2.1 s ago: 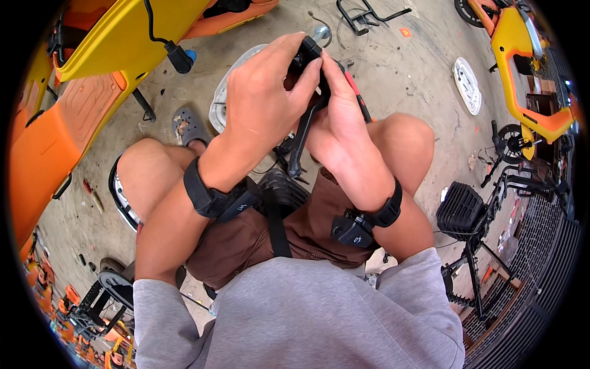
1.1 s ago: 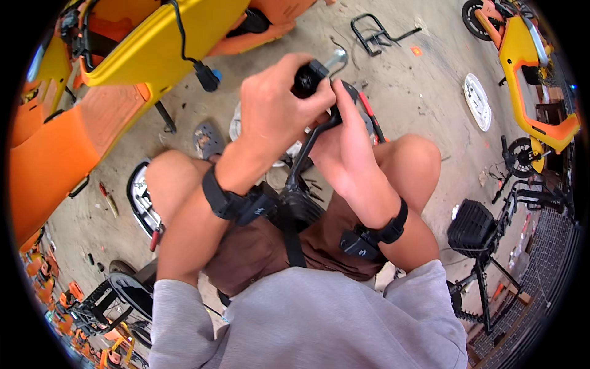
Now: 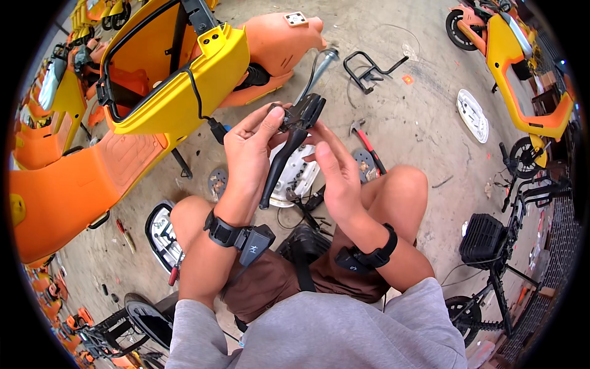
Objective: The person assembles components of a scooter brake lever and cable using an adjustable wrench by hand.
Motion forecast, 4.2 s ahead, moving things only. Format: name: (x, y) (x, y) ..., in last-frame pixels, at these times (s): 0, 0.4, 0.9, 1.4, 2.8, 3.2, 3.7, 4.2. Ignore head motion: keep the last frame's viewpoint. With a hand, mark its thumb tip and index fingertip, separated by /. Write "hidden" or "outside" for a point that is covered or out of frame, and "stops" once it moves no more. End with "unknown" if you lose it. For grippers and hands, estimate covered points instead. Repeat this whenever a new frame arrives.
black brake lever assembly with cable: (301, 118) (282, 109) (305, 137) (279, 153) (270, 148) (271, 164) (271, 157) (278, 153)
long silver axle bolt: (316, 76) (303, 71) (317, 105) (291, 130) (268, 130) (267, 139) (274, 127) (298, 121)
left hand: (278, 111)/(282, 105) (266, 108)/(282, 111) (291, 127)/(282, 109) (269, 141)/(262, 125) (266, 144)/(257, 131) (264, 160)/(258, 144) (262, 152)/(258, 131) (267, 138)/(263, 120)
right hand: (320, 146)/(313, 121) (323, 141)/(314, 121) (342, 135)/(319, 130) (340, 143)/(324, 139) (313, 166)/(316, 164) (310, 164)/(313, 163) (299, 165)/(308, 161) (336, 243)/(333, 248)

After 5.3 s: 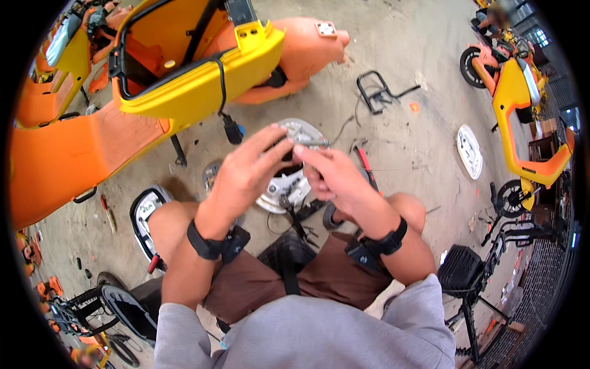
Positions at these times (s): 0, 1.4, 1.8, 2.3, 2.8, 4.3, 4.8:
black brake lever assembly with cable: (290, 161) (288, 186) (293, 179) (287, 179) (285, 174) (291, 170) (294, 171)
long silver axle bolt: (311, 143) (309, 153) (309, 143) (304, 138) (301, 135) (299, 132) (304, 136)
small dark screw: hidden hidden hidden (337, 157) (317, 180) (293, 148) hidden
left hand: (279, 163)/(288, 141) (301, 178)/(300, 158) (300, 170)/(302, 152) (301, 172)/(301, 148) (300, 170)/(300, 146) (282, 140)/(303, 151) (276, 139)/(307, 158)
right hand: (300, 149)/(295, 168) (305, 194)/(304, 188) (313, 178)/(309, 182) (336, 159)/(327, 151) (318, 187)/(315, 174) (295, 167)/(298, 144) (291, 175)/(294, 151)

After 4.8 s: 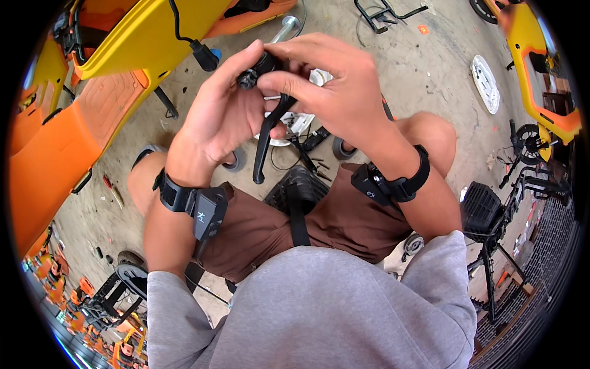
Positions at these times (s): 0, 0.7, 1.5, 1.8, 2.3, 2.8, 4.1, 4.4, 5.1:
black brake lever assembly with cable: (277, 78) (284, 86) (278, 86) (274, 85) (274, 84) (274, 88) (270, 82) (263, 78) (276, 77)
long silver axle bolt: (283, 33) (293, 36) (272, 39) (268, 35) (270, 34) (272, 35) (289, 35) (276, 29) (286, 34)
left hand: (246, 42)/(292, 61) (234, 45)/(302, 60) (261, 48)/(294, 73) (270, 50)/(291, 62) (269, 50)/(290, 60) (274, 51)/(293, 61) (271, 54)/(282, 51) (254, 48)/(270, 51) (250, 49)/(292, 57)
right hand: (273, 83)/(272, 52) (281, 93)/(275, 58) (298, 75)/(291, 58) (297, 76)/(292, 62) (295, 79)/(288, 62) (294, 83)/(293, 66) (318, 71)/(317, 57) (311, 67)/(310, 51) (322, 46)/(319, 30)

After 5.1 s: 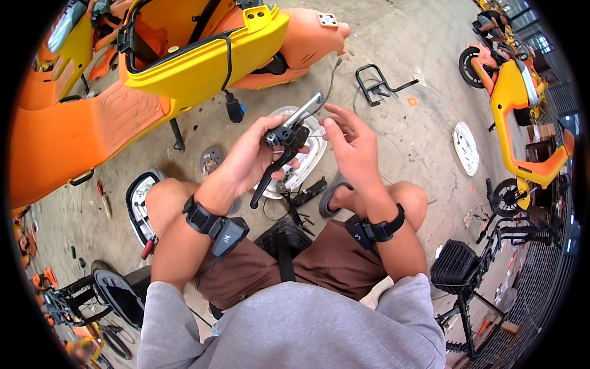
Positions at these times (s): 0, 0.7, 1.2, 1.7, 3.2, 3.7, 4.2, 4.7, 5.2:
black brake lever assembly with cable: (290, 141) (290, 153) (295, 156) (290, 149) (263, 119) (247, 113) (223, 150) (269, 204) (244, 193)
long silver axle bolt: (303, 110) (312, 122) (317, 130) (331, 125) (424, 236) (356, 268) hidden hidden hidden
left hand: (276, 116)/(304, 128) (292, 134)/(302, 134) (307, 152)/(307, 143) (308, 144)/(306, 136) (246, 108)/(268, 95) (234, 104)/(247, 93) (184, 141)/(227, 125) (218, 210)/(280, 182) (240, 217)/(243, 176)
right hand: (328, 123)/(327, 109) (324, 121)/(327, 120) (317, 120)/(309, 137) (336, 117)/(321, 130) (435, 228)/(425, 233) (362, 263)/(358, 266) (390, 230)/(388, 225) (383, 131)/(346, 143) (362, 143)/(341, 131)

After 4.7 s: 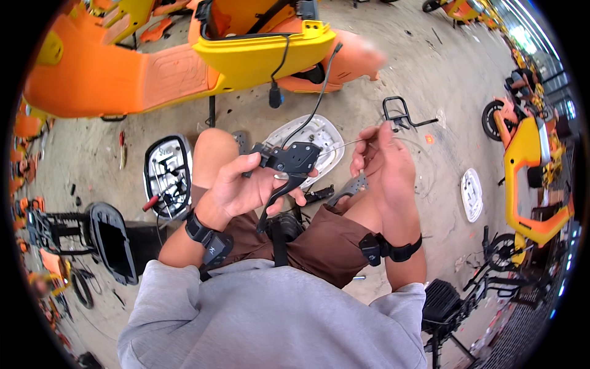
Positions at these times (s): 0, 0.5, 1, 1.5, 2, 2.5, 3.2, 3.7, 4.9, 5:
black brake lever assembly with cable: (290, 160) (271, 151) (260, 148) (270, 132) (280, 135) (301, 131) (299, 102) (295, 136) (276, 142) (277, 144)
adjustable wrench with black handle: (298, 199) (298, 199) (298, 199) (298, 199) (299, 198) (315, 189) (375, 155) (318, 172) (304, 182) (304, 183)
left hand: (252, 148)/(303, 148) (263, 166)/(273, 140) (256, 154)/(260, 154) (263, 133)/(264, 138) (276, 145)/(275, 139) (287, 151)/(307, 135) (296, 127)/(307, 116) (293, 154)/(288, 155) (271, 155)/(276, 130) (271, 157)/(277, 132)
right hand: (388, 127)/(359, 131) (371, 131)/(358, 124) (426, 230)/(415, 227) (340, 251)/(340, 253) (339, 256)/(340, 257) (372, 273)/(370, 273) (363, 176)/(362, 160) (309, 180)/(330, 141) (311, 177)/(325, 147) (310, 180)/(323, 150)

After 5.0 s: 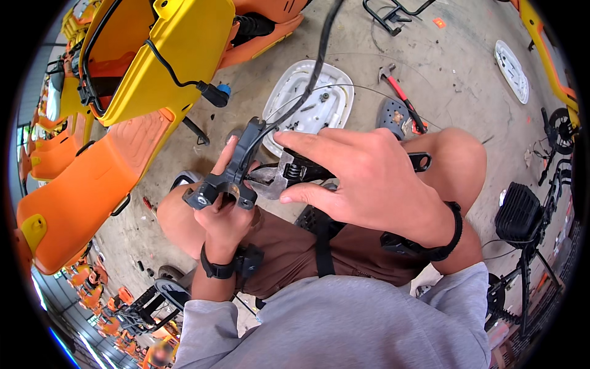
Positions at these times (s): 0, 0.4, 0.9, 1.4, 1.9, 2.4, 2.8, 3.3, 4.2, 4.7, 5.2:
black brake lever assembly with cable: (240, 161) (231, 168) (231, 166) (257, 141) (246, 131) (257, 132) (261, 132) (265, 130) (266, 133) stops
adjustable wrench with black handle: (312, 171) (301, 178) (300, 176) (321, 137) (328, 131) (325, 142) (319, 142) (311, 149) stops
left hand: (244, 181)/(228, 149) (247, 183)/(226, 145) (248, 182)/(227, 143) (272, 171)/(263, 156) (256, 161)/(256, 148) (270, 166)/(261, 150) (272, 168)/(266, 151) (276, 176)/(271, 155) (275, 179)/(274, 155) (279, 180)/(274, 157) (279, 182)/(271, 150)
right hand: (297, 201)/(293, 144) (281, 212)/(281, 159) (278, 211)/(281, 159) (305, 146)/(311, 149) (310, 151)/(311, 136) (308, 154)/(308, 151) (306, 159)/(307, 144) (305, 162)/(311, 136) (296, 165)/(305, 148) (296, 166)/(301, 161) (300, 170)/(304, 159)

